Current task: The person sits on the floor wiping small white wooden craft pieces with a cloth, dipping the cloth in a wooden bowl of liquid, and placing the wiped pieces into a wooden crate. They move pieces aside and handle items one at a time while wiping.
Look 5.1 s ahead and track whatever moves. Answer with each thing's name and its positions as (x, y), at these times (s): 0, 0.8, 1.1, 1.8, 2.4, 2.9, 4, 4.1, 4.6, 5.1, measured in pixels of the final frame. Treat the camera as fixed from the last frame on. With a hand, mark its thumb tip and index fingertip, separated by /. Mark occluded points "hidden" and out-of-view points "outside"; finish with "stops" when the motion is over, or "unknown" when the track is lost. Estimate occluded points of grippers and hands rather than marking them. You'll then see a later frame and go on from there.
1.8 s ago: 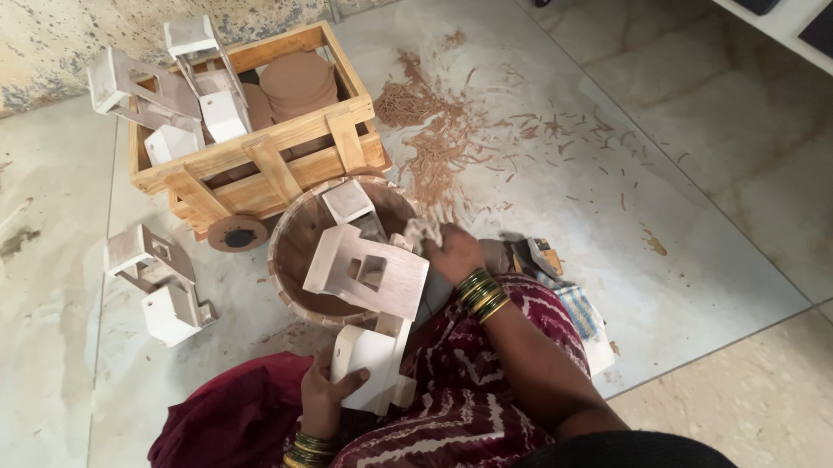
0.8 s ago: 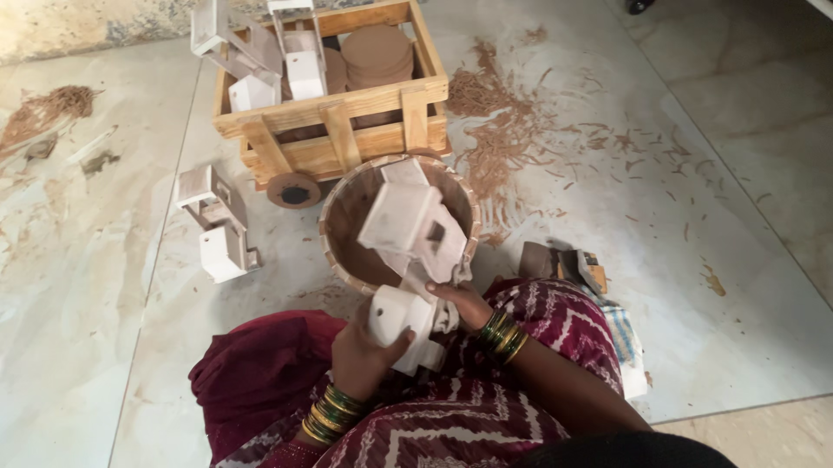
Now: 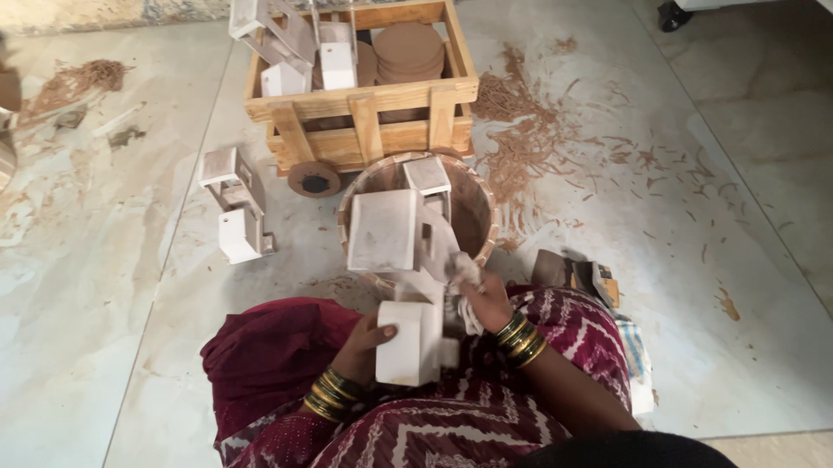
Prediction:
white wooden toy truck body: (406, 286) (427, 293) (426, 292) (418, 275) (389, 265) (351, 239) (438, 289) stops
crumpled beige cloth: (463, 289) hidden hidden (438, 291) (436, 286) (421, 319) (414, 300) (418, 302) (415, 302) (409, 315)
left hand: (394, 328)/(411, 310) (421, 340)/(397, 286) (424, 338)/(394, 288) (418, 322)/(388, 276) (390, 308)/(377, 268) (362, 285)/(348, 253) (433, 350)/(400, 300) (436, 349)/(402, 301) (434, 351)/(404, 307) (427, 346)/(407, 310)
right hand: (453, 280)/(451, 268) (429, 325)/(421, 294) (433, 321)/(428, 290) (447, 322)/(436, 282) (454, 312)/(438, 264) (441, 348)/(423, 317) (411, 314)/(416, 279) (411, 313)/(416, 286) (410, 317)/(412, 298) (418, 333)/(432, 317)

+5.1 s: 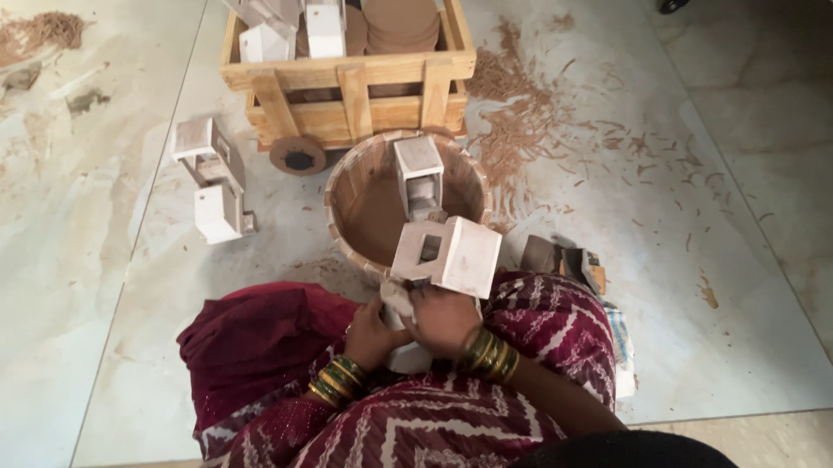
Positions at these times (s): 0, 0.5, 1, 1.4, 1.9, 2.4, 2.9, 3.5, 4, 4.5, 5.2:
white wooden toy truck body: (429, 276) (409, 276) (351, 167) (375, 167) (380, 195) stops
white wooden toy truck body: (211, 181) (211, 181) (211, 181) (211, 181) (211, 181) (211, 181) (209, 173) (196, 139) (339, 178) (478, 215) (429, 282)
crumpled beige cloth: (397, 300) (439, 229) (524, 218) (505, 224) (497, 225) (494, 231) (481, 230) (477, 235) (467, 234) (475, 231) (466, 305)
left hand: (415, 332)/(395, 295) (414, 329)/(396, 286) (349, 198)/(365, 198) (372, 202)/(379, 199) (382, 222)/(383, 212) (249, 184)/(219, 161) (237, 203)/(177, 203) (199, 177)/(194, 176) (312, 237)/(304, 210) (429, 268)/(424, 225) (407, 298)/(426, 284)
right hand: (406, 319)/(421, 303) (453, 244)/(452, 211) (532, 209)/(522, 208) (518, 217)/(511, 206) (511, 210)/(503, 216) (507, 217)/(500, 217) (487, 212)/(480, 215) (483, 227)/(478, 219) (474, 219)/(464, 215) (515, 216)/(467, 210) (469, 234)/(447, 243)

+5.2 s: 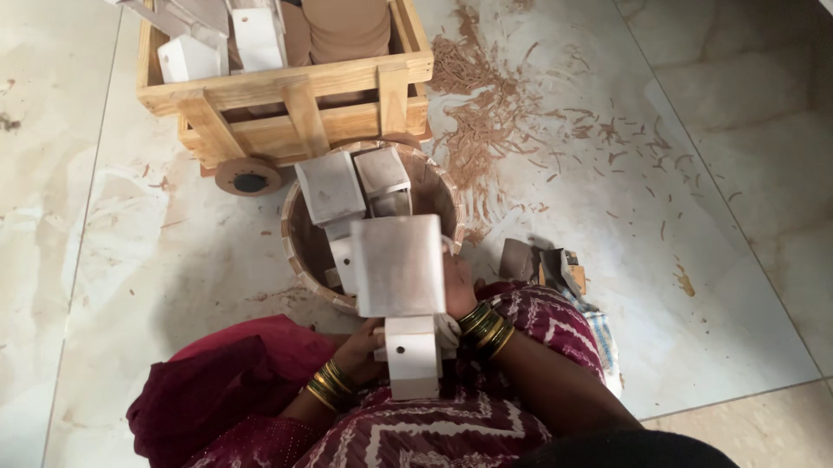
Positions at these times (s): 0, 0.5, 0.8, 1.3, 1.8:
white wooden toy truck body: (406, 306) (406, 269) (407, 269) (408, 266) (412, 263)
crumpled beige cloth: (446, 325) (466, 254) (459, 245) (454, 300) (455, 283)
left hand: (383, 332)/(403, 309) (378, 307)/(392, 301) (381, 306)/(394, 304) (382, 303)/(394, 305) (387, 303)/(397, 305)
right hand: (444, 250)/(422, 260) (491, 211)/(470, 216) (484, 218)/(467, 211) (441, 270)/(441, 271) (386, 286)/(396, 283)

